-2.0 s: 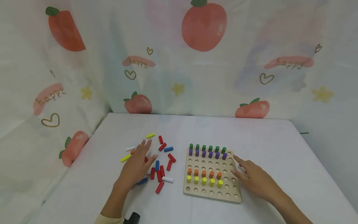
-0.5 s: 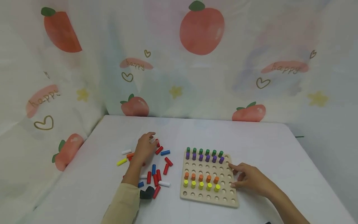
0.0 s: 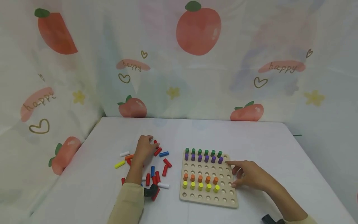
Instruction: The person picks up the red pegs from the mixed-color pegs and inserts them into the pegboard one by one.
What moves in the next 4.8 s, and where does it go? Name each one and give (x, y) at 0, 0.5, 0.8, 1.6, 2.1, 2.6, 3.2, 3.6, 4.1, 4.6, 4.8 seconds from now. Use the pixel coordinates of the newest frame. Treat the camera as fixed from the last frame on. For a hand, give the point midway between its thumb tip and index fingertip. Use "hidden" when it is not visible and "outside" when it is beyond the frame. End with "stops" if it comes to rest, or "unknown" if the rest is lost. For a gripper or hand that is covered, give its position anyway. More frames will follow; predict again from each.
red peg: (156, 142) (156, 142) (155, 141) (157, 139) (165, 139) (174, 147) (182, 155) (183, 159) (185, 160) stops
left hand: (162, 141) (164, 143) (163, 142) (166, 140) (173, 141) (182, 149) (189, 157) (190, 162) stops

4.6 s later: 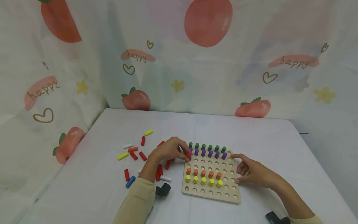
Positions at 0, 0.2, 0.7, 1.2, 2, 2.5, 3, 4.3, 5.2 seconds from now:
left hand: (196, 158) (197, 158) (197, 158) (196, 159) (194, 157) (186, 149) (174, 143) (149, 133) (153, 136)

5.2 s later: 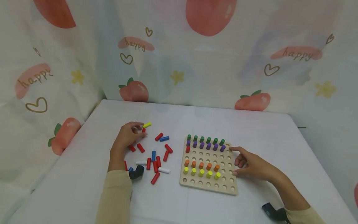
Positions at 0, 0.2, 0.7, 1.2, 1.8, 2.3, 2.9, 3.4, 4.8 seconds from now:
red peg: (144, 131) (144, 131) (144, 131) (142, 132) (143, 130) (145, 126) (148, 125) (150, 125) (163, 128)
left hand: (152, 129) (152, 129) (153, 130) (151, 132) (150, 131) (153, 128) (155, 127) (158, 127) (172, 130)

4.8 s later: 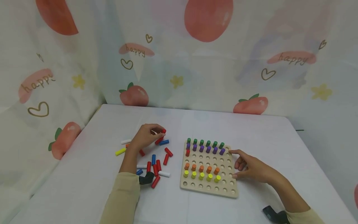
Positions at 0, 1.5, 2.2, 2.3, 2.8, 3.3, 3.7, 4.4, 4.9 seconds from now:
red peg: (163, 131) (182, 136) (188, 139) (188, 139) (191, 141) (194, 145) (195, 147) (195, 149) (195, 151)
left hand: (172, 133) (189, 138) (195, 140) (196, 141) (199, 142) (201, 146) (202, 148) (202, 151) (201, 153)

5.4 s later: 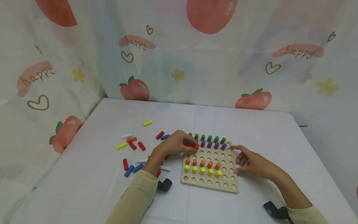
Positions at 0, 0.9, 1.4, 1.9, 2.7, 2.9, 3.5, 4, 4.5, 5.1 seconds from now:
left hand: (203, 149) (203, 149) (203, 149) (203, 149) (198, 146) (196, 144) (185, 137) (174, 132) (168, 133) (167, 133)

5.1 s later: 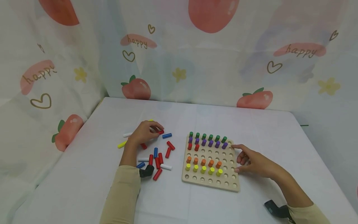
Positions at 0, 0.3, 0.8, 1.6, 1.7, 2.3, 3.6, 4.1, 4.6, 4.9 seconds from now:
red peg: (161, 133) (160, 132) (161, 133) (164, 128) (165, 126) (172, 125) (191, 132) (198, 136) (201, 141) (204, 142)
left hand: (168, 132) (168, 132) (168, 133) (171, 129) (172, 128) (180, 127) (198, 135) (205, 139) (209, 143) (210, 143)

